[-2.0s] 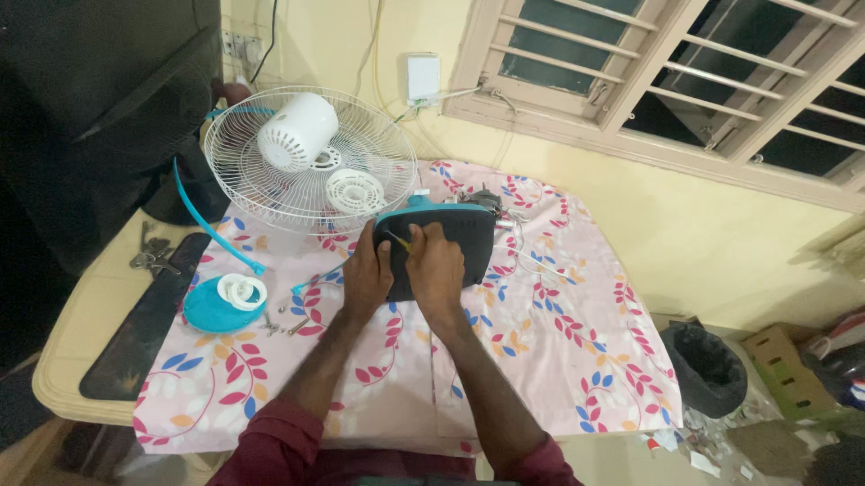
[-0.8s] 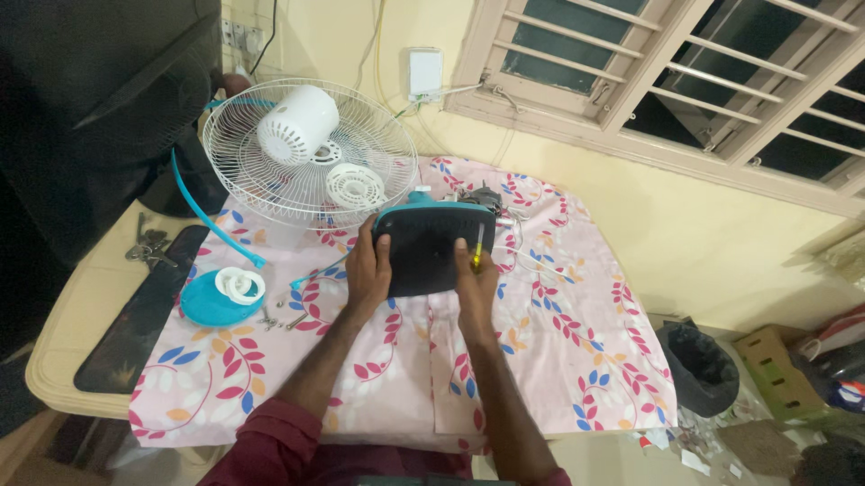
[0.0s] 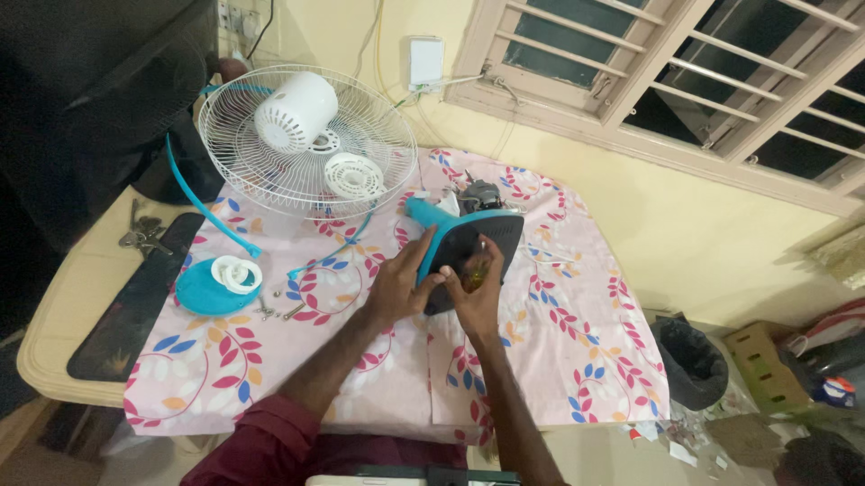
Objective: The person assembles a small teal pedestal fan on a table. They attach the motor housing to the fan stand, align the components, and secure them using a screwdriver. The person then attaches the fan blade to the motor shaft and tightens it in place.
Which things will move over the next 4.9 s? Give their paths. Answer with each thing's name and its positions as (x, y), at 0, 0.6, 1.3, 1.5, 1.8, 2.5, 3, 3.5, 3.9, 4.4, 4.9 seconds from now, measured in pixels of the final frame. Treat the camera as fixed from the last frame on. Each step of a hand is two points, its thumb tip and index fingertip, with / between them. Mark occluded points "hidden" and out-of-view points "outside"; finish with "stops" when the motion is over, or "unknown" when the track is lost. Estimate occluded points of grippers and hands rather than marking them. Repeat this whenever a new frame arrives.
teal fan stand with base: (459, 250) (481, 235) (518, 251) (515, 251) (514, 260) stops
yellow screwdriver: (476, 273) hidden hidden hidden hidden (439, 293) stops
grey fan motor with white bracket: (478, 197) (478, 197) (478, 197) (478, 197) (478, 197) (478, 197) (468, 199) (466, 199) (451, 206) (431, 227) (432, 222)
left hand: (443, 273)/(429, 226) (404, 252)/(414, 234) (420, 272)/(420, 232) (431, 275)/(427, 233) (427, 279)/(429, 240) (423, 280)/(433, 245) (418, 282)/(437, 263) (416, 275)/(429, 265) (411, 262)/(417, 248) (402, 237)/(399, 224) (413, 257)/(405, 221)
right hand: (444, 270)/(483, 236) (468, 274)/(510, 243) (531, 299)/(559, 271) (540, 295)/(573, 281) (485, 283)/(483, 281) (434, 216)/(452, 204) (450, 233)/(463, 221) (454, 228)/(464, 223) (458, 227)/(461, 216) (465, 256)/(457, 240) (445, 252)/(456, 237)

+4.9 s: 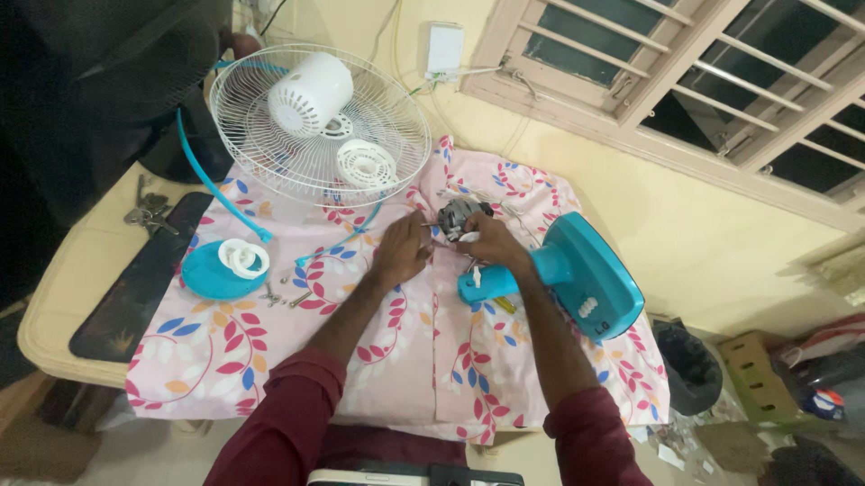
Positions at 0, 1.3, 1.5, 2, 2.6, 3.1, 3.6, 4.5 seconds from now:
teal fan stand with base: (568, 274) (568, 274) (568, 274) (568, 274) (568, 274) (568, 274) (557, 272) (564, 246)
grey fan motor with white bracket: (459, 219) (455, 199) (452, 196) (421, 225) (427, 227) (432, 230) (424, 229) (406, 236)
left hand: (427, 251)/(423, 214) (417, 249)/(416, 237) (414, 242)/(412, 225) (409, 211)/(415, 220) (428, 240)/(417, 215) (431, 242)/(419, 221) (428, 245)/(407, 212) (403, 250)/(384, 222)
right hand: (460, 249)/(471, 233) (456, 214)/(471, 204) (459, 215)/(469, 202) (443, 247)/(444, 233) (478, 236)/(475, 220) (517, 228)/(527, 218) (522, 267)/(521, 271) (516, 240)/(514, 237)

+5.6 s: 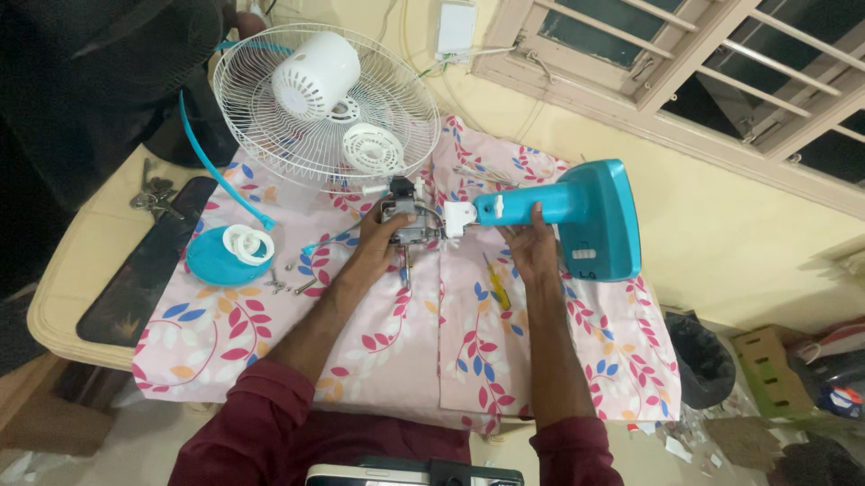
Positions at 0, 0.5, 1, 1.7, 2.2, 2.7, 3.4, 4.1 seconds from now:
grey fan motor with white bracket: (407, 216) (407, 217) (404, 217) (403, 215) (407, 216) (423, 200) (441, 235) (433, 241)
left hand: (411, 218)/(408, 200) (410, 221)/(401, 195) (411, 220)/(401, 195) (409, 217)/(398, 194) (413, 223)/(405, 194) (438, 229)/(423, 173) (428, 261)/(448, 209) (414, 249)/(448, 243)
right hand: (538, 206)/(525, 197) (533, 201)/(519, 196) (525, 202)/(519, 196) (512, 213)/(514, 208) (515, 216)/(509, 210) (539, 207)/(529, 199) (564, 199)/(548, 190) (566, 204)/(548, 194)

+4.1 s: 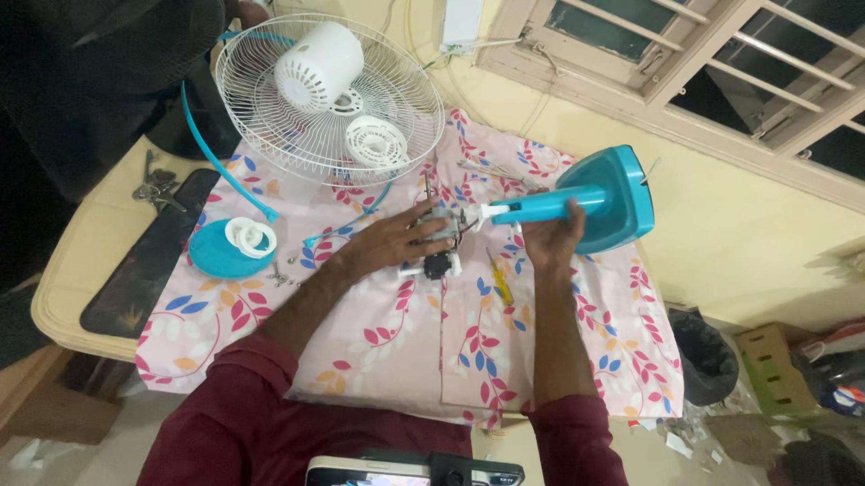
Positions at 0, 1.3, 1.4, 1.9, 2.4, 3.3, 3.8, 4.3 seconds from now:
teal fan stand with base: (584, 203) (565, 216) stops
grey fan motor with white bracket: (438, 236) (428, 233) (428, 230) stops
left hand: (419, 244)/(453, 239) (401, 226)/(426, 204) (400, 222)/(414, 194) (427, 217)/(418, 207) (421, 214)/(419, 204) (415, 208)/(414, 200) (422, 274)/(441, 241) (418, 262)/(435, 227)
right hand: (573, 202)/(554, 192) (555, 237)/(549, 225) (555, 232)/(545, 235) (538, 223)/(550, 240) (457, 201)/(466, 182) (449, 249)/(442, 238) (453, 248)/(450, 240) (447, 247)/(441, 237)

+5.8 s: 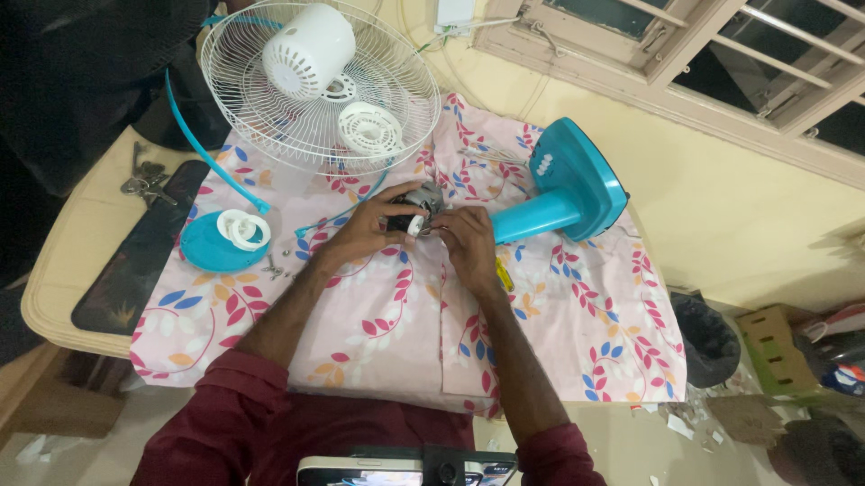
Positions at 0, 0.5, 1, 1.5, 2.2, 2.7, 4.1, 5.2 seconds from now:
left hand: (409, 248)/(427, 213) (411, 251)/(425, 214) (405, 259)/(426, 224) (405, 254)/(426, 223) (405, 254)/(426, 221) (415, 261)/(430, 228) (430, 240)/(430, 214) (420, 246)/(430, 215)

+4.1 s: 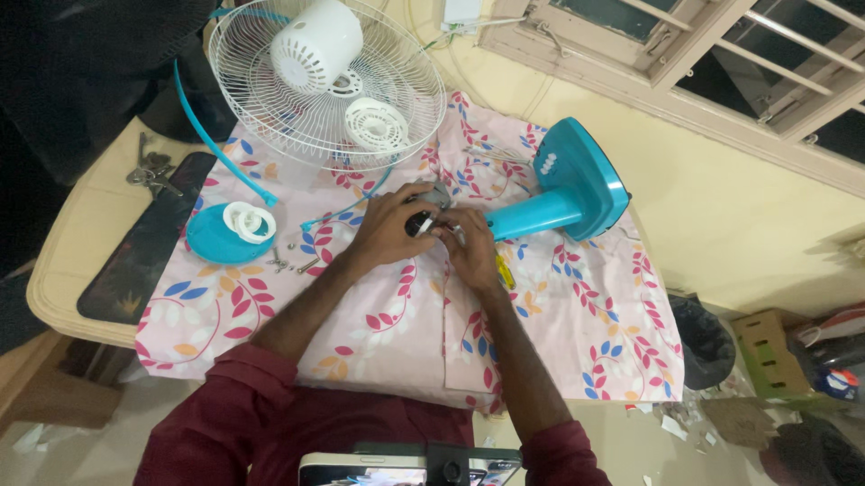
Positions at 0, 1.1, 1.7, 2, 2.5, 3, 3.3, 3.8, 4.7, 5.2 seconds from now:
grey fan motor with white bracket: (427, 212) (427, 205) (426, 203) (429, 203) (429, 194) (433, 205) stops
left hand: (434, 237)/(435, 212) (424, 243)/(434, 213) (424, 240)/(433, 212) (428, 238)/(432, 213) (417, 244)/(429, 216) (424, 242)/(434, 212) (423, 243)/(433, 212) (415, 241)/(428, 211) (418, 244)/(416, 197) (423, 245)/(420, 201)
right hand: (435, 232)/(442, 219) (434, 234)/(435, 224) (430, 235)/(434, 223) (436, 233)/(438, 220) (410, 218)/(408, 206) (313, 245)/(311, 244) (306, 247)/(298, 236) (475, 212)/(472, 204) (449, 231)/(446, 220) (439, 241)/(433, 232)

